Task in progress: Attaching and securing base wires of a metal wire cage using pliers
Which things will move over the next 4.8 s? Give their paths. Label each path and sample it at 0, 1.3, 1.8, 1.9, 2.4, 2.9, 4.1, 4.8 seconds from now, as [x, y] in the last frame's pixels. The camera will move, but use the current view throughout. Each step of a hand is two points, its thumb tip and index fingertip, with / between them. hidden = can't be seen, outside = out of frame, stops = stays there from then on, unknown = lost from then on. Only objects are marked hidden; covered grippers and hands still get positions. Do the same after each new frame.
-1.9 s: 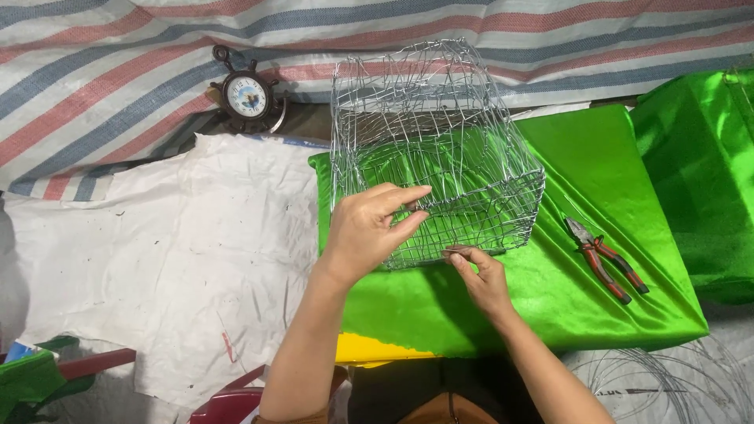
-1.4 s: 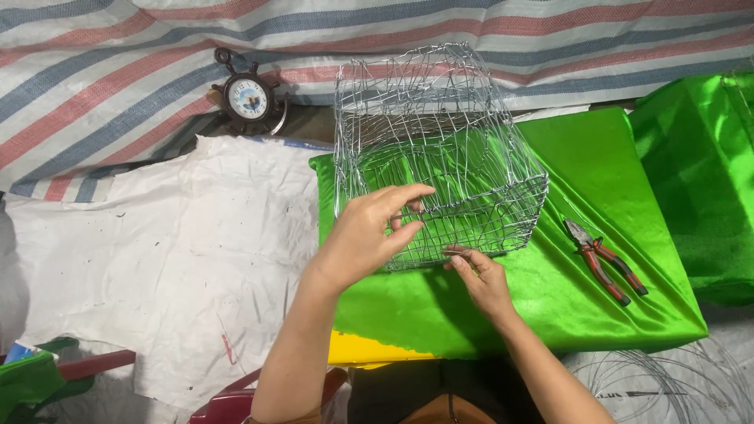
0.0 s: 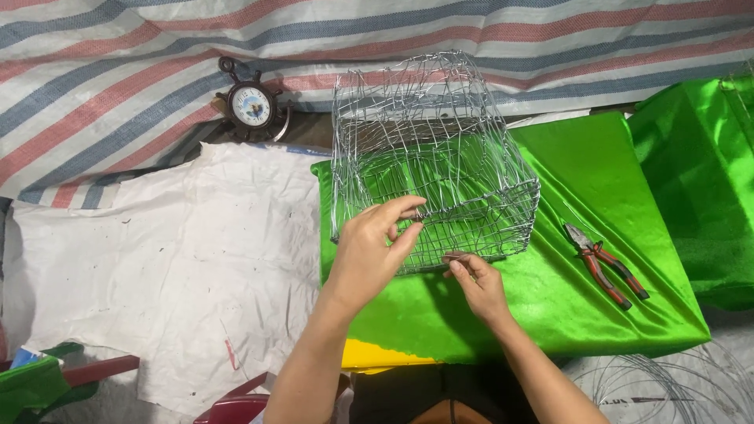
left hand: [414, 227]/[421, 201] [421, 223]/[421, 221] [423, 224]/[422, 222] [423, 224]/[422, 223] [424, 226]/[421, 224] [423, 222]/[421, 222] [433, 226]/[426, 224] [426, 230]/[424, 221]
right hand: [453, 263]/[446, 258] [456, 265]/[452, 259] [459, 264]/[456, 256] [449, 253]/[444, 245] [431, 241]/[422, 237] [428, 239]/[425, 223] [435, 237]/[428, 242] [427, 238]/[426, 235]

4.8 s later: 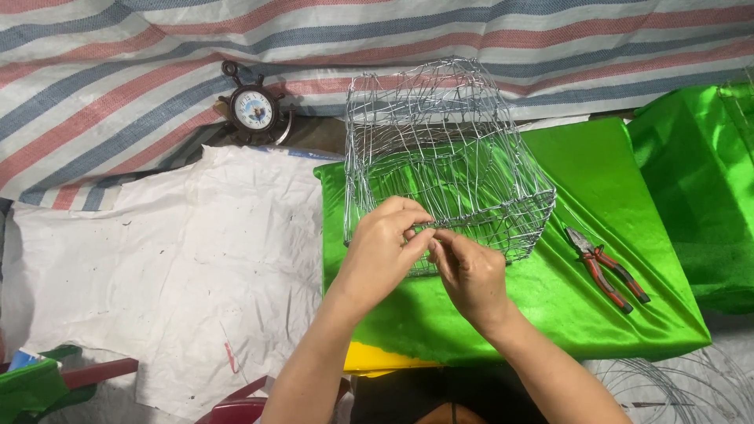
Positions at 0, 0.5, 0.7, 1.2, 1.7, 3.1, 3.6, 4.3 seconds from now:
right hand: [431, 238]/[430, 235] [433, 237]/[431, 233] [432, 239]/[431, 236] [434, 239]/[432, 242] [439, 238]/[435, 245] [440, 247]/[440, 241] [441, 246]/[444, 246] [443, 242]/[448, 243]

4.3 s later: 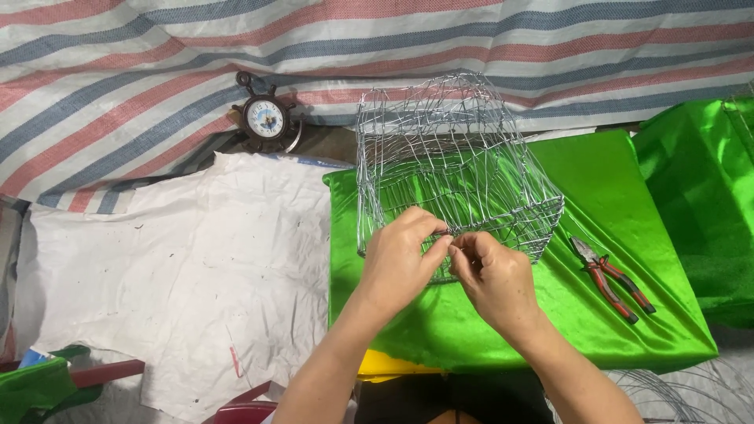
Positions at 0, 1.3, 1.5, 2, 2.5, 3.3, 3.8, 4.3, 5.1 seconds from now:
left hand: [445, 238]/[444, 235] [451, 249]/[462, 232] [450, 248]/[463, 232] [452, 246]/[454, 224] [455, 246]/[457, 230] [456, 252]/[456, 231] [461, 259]/[459, 231] stops
right hand: [450, 247]/[455, 248] [454, 254]/[457, 248] [454, 256]/[459, 249] [459, 256]/[460, 255] [463, 254]/[463, 256] [482, 253]/[478, 243] [476, 260]/[480, 244] [471, 260]/[476, 246] [477, 259]/[481, 257]

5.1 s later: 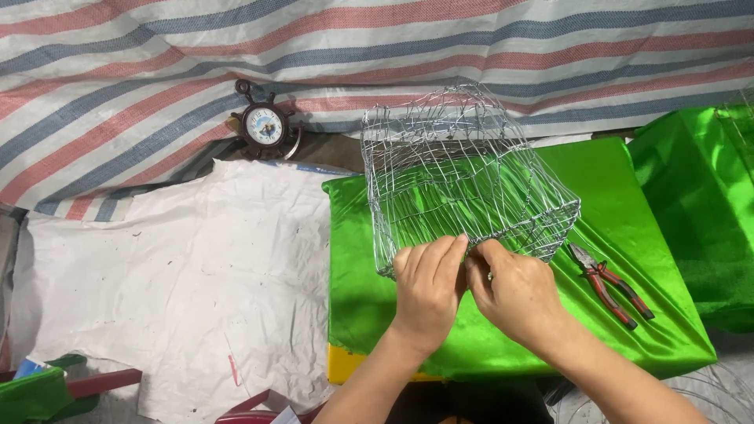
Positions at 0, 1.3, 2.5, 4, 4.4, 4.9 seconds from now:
left hand: [465, 263]/[464, 237] [460, 267]/[462, 235] [452, 267]/[446, 235] [455, 257]/[456, 239] stops
right hand: [476, 263]/[481, 261] [474, 281]/[470, 257] [465, 253]/[462, 234] [467, 255]/[468, 242] [468, 251]/[466, 235] [464, 257]/[460, 238]

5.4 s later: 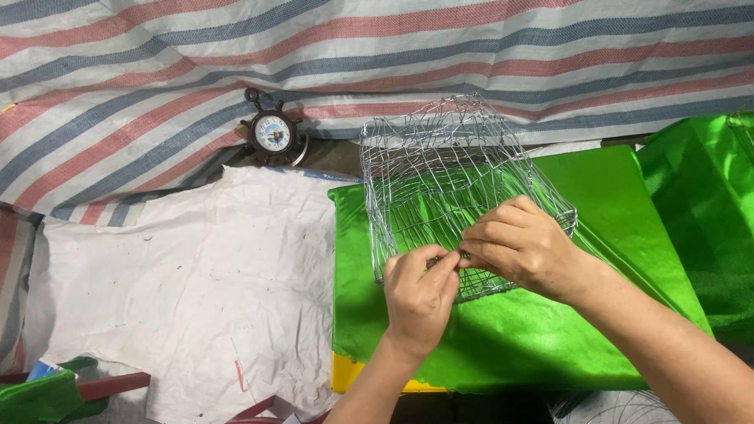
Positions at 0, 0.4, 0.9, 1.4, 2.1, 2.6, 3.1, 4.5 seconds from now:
left hand: [453, 266]/[458, 250] [452, 261]/[457, 249] [453, 270]/[456, 249] [462, 263]/[455, 249] [453, 251]/[446, 247] [445, 241]/[454, 251] [446, 240]/[443, 274] [447, 262]/[454, 248]
right hand: [461, 261]/[464, 249] [459, 255]/[465, 251] [478, 268]/[482, 248] [473, 283]/[471, 264] [452, 265]/[449, 271] [454, 267]/[444, 254] [452, 267]/[444, 253] [621, 281]/[628, 271]

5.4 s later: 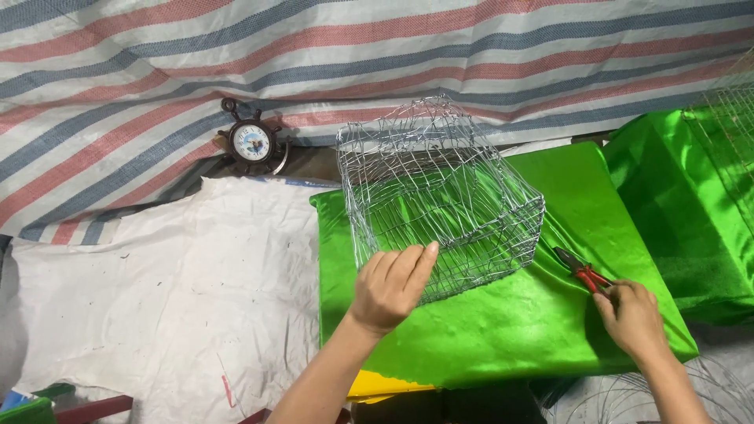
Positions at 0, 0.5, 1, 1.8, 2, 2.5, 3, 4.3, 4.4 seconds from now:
red and black pliers: [591, 279] [672, 273] [577, 270] [526, 268] [521, 277] [524, 270] [514, 260] [563, 220] [564, 216]
left hand: [425, 250]/[434, 243] [424, 251]/[434, 245] [436, 252]/[440, 244] [431, 253]/[434, 243] [429, 253]/[431, 246] [429, 254]/[432, 242] [430, 255]/[434, 249] [365, 140]/[358, 140] [373, 142]/[359, 139]
right hand: [598, 299]/[610, 297] [698, 298]/[670, 292] [606, 301]/[585, 291] [558, 291]/[554, 298] [553, 300]/[551, 312] [559, 295]/[541, 286] [540, 291]/[556, 276] [590, 240]/[583, 247] [590, 238]/[576, 240]

